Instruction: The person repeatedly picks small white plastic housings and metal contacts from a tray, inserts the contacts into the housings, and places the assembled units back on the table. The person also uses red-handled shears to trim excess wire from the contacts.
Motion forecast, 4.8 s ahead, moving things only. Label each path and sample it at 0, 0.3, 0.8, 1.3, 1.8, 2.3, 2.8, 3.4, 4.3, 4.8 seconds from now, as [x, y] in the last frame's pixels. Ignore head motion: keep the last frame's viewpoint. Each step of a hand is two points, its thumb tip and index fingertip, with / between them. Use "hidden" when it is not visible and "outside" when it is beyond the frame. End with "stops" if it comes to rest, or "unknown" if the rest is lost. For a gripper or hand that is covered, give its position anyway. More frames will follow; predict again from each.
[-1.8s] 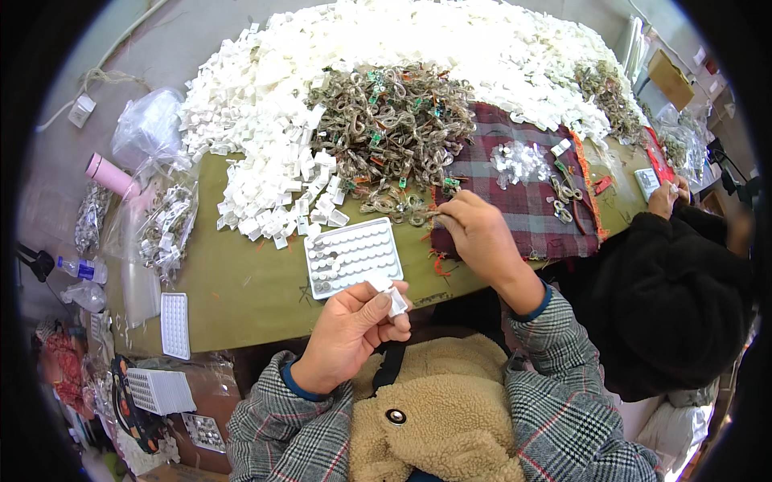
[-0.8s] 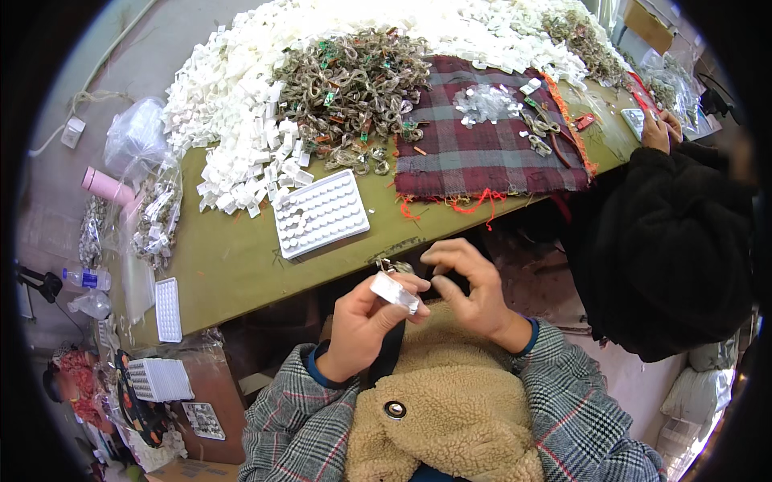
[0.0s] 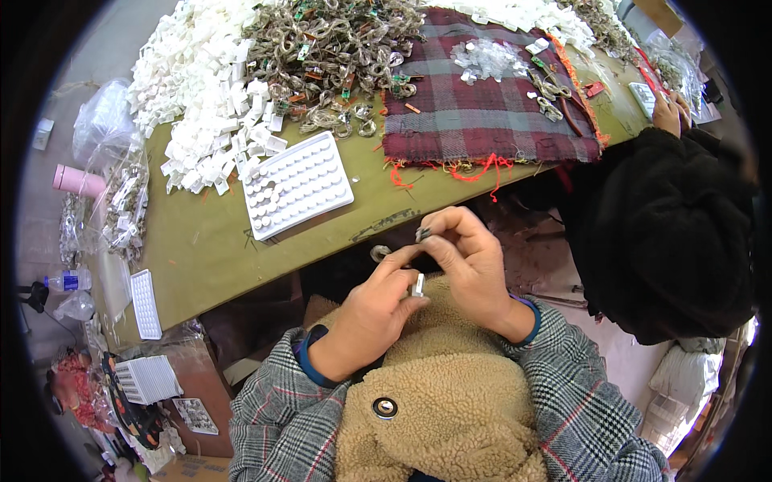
white plastic hinged housing: [417, 286] [388, 265] [376, 267] [361, 267] [371, 284] [369, 287] [365, 279] [365, 255] [273, 244] [282, 244]
coiled wire with circuit board: [401, 246] [438, 243] [397, 279] [386, 270] [396, 280] [398, 286] [395, 284] [355, 278] [296, 267] [305, 259]
left hand: [417, 299]/[417, 274] [399, 276]/[405, 257] [384, 282]/[391, 261] [382, 281]/[378, 257] [389, 293]/[383, 270] [386, 297]/[381, 276] [375, 288]/[381, 267] [367, 280]/[376, 255] [267, 262]/[280, 240] [273, 259]/[285, 238]
right hand: [425, 238]/[429, 232] [468, 221]/[464, 218] [406, 286]/[405, 271] [409, 280]/[400, 264] [407, 282]/[409, 275] [410, 286]/[415, 281] [405, 289]/[405, 291] [372, 273]/[380, 263] [310, 182]/[296, 172] [306, 219]/[298, 210]

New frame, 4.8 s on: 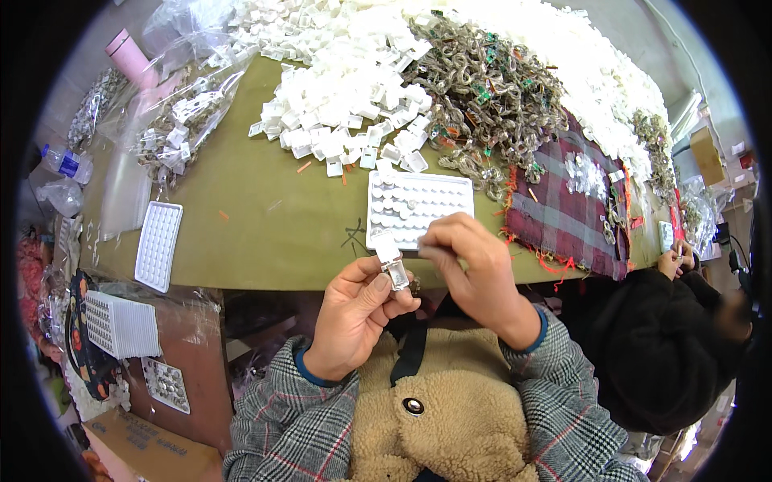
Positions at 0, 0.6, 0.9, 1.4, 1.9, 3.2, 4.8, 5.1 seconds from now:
white plastic hinged housing: [392, 263] [407, 277] [372, 275] [362, 266] [407, 283] [459, 320] [475, 301] [476, 300]
coiled wire with circuit board: [413, 287] [415, 308] [401, 298] [400, 292] hidden hidden hidden hidden
left hand: [378, 274]/[395, 258] [393, 292]/[410, 281] [373, 288]/[379, 280] [363, 276]/[371, 265] [395, 297]/[410, 284] [451, 319]/[459, 320] [470, 293]/[473, 290] [471, 290]/[475, 288]
right hand: [429, 251]/[430, 241] [422, 295]/[418, 276] [420, 248]/[415, 235] [404, 247]/[397, 232] [426, 293]/[434, 284] [459, 318]/[462, 309] [570, 231]/[567, 213] [565, 212]/[562, 205]

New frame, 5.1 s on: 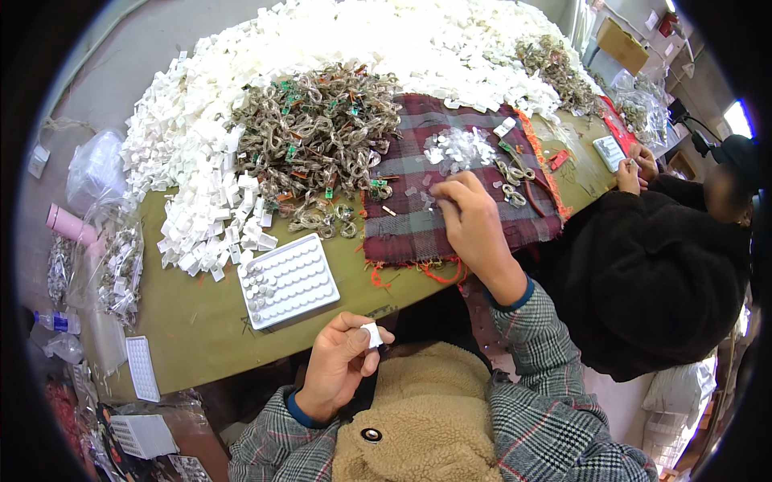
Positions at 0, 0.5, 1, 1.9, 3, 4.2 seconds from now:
white plastic hinged housing: [373, 335] [362, 341] [349, 368] [357, 359] [361, 356] [331, 351]
red utility knife: [558, 159] [558, 159] [558, 159] [558, 159] [551, 172] [370, 387]
left hand: [361, 329]/[369, 324] [343, 339]/[359, 325] [329, 361]/[348, 351] [338, 354]/[354, 343] [345, 352]/[361, 343] [335, 363]/[332, 328]
right hand: [446, 203]/[438, 197] [399, 249]/[395, 245] [371, 362]/[334, 352] [488, 203]/[477, 191] [560, 174]/[560, 167] [377, 362]/[360, 394]

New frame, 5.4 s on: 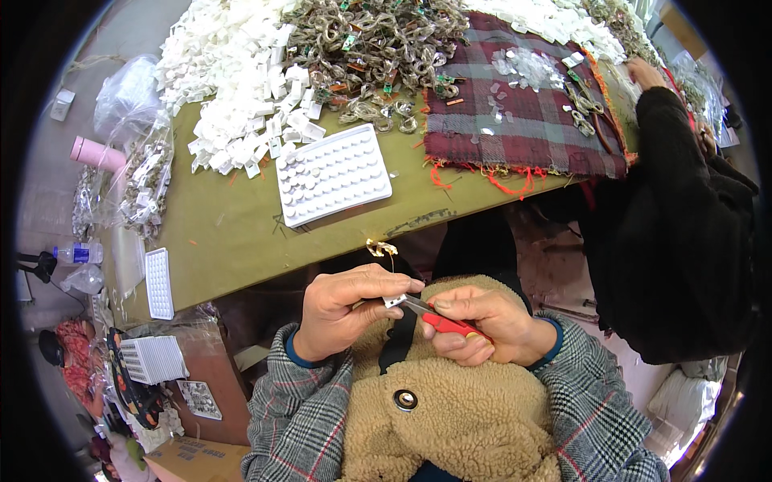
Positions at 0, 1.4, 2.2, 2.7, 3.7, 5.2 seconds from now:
white plastic hinged housing: [394, 299] [411, 278] [405, 274] [398, 284] [400, 274] hidden
red utility knife: [444, 321] [596, 80] [605, 99] stops
left hand: [405, 316]/[409, 288] [414, 285]/[419, 265] [393, 274]/[411, 252] [381, 286]/[404, 258] [392, 271]/[406, 254] [394, 282]/[383, 254]
right hand: [440, 302]/[427, 332] [606, 103]/[605, 95] [476, 180]/[474, 171] [413, 278]/[413, 264] [409, 274]/[410, 265] [420, 252]/[412, 245]

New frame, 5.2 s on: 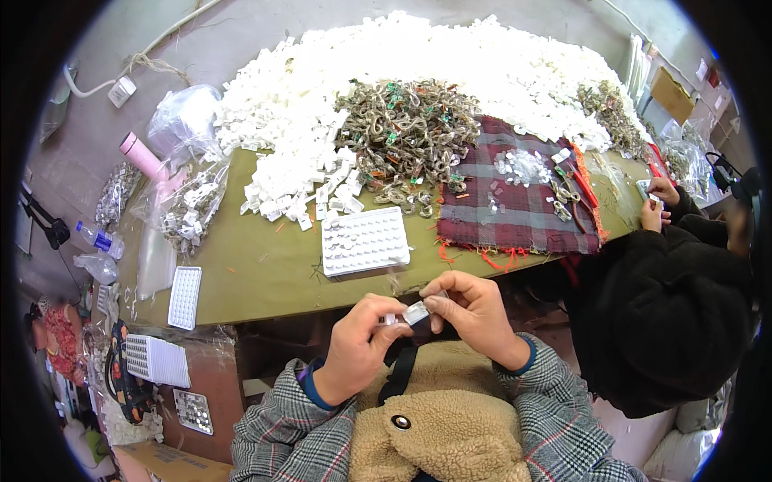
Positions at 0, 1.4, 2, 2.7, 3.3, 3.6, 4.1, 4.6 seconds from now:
white plastic hinged housing: [416, 312] [397, 306] [392, 173] [394, 134] [282, 175] [260, 224] [235, 237] [241, 238]
white plastic hinged housing: [390, 319] [381, 314] [376, 186] hidden hidden hidden hidden hidden
coiled wire with circuit board: hidden [434, 172] [429, 179] [434, 110] [344, 107] [291, 149] [262, 244] [248, 245]
left hand: [406, 323]/[400, 301] [392, 316]/[405, 305] [391, 177]/[395, 173] [391, 133]/[396, 138] [264, 174]/[275, 174] [256, 228]/[264, 225] [234, 245]/[240, 237] [238, 248]/[244, 238]
right hand: [427, 304]/[422, 298] [440, 164]/[442, 154] [430, 164]/[430, 165] [436, 84]/[435, 92] [346, 99]/[345, 98] [292, 147]/[294, 147] [239, 232]/[247, 235] [260, 249]/[244, 246]

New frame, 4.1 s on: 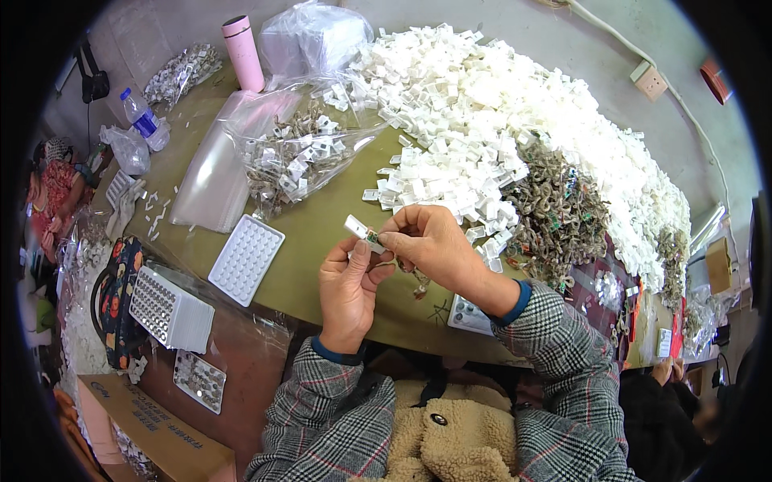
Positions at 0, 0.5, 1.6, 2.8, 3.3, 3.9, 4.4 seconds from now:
white plastic hinged housing: [363, 234] [373, 241] [360, 258] [420, 262] [425, 271] [439, 280] [429, 274]
white plastic hinged housing: hidden hidden [342, 272] [389, 285] [399, 289] [411, 296] [403, 292]
coiled wire with circuit board: [404, 268] [384, 258] [382, 264] hidden [439, 292] stops
left hand: [360, 245]/[367, 236] [365, 252]/[375, 242] [374, 265]/[362, 258] [416, 282]/[418, 273] [416, 280]/[422, 276] [433, 291]/[433, 281] [421, 285]/[424, 277]
right hand: [382, 239]/[384, 244] [402, 273]/[387, 262] [393, 266]/[399, 259] [428, 278]/[432, 270] [499, 308]/[500, 303] [484, 304]/[486, 297] [481, 294]/[476, 285]

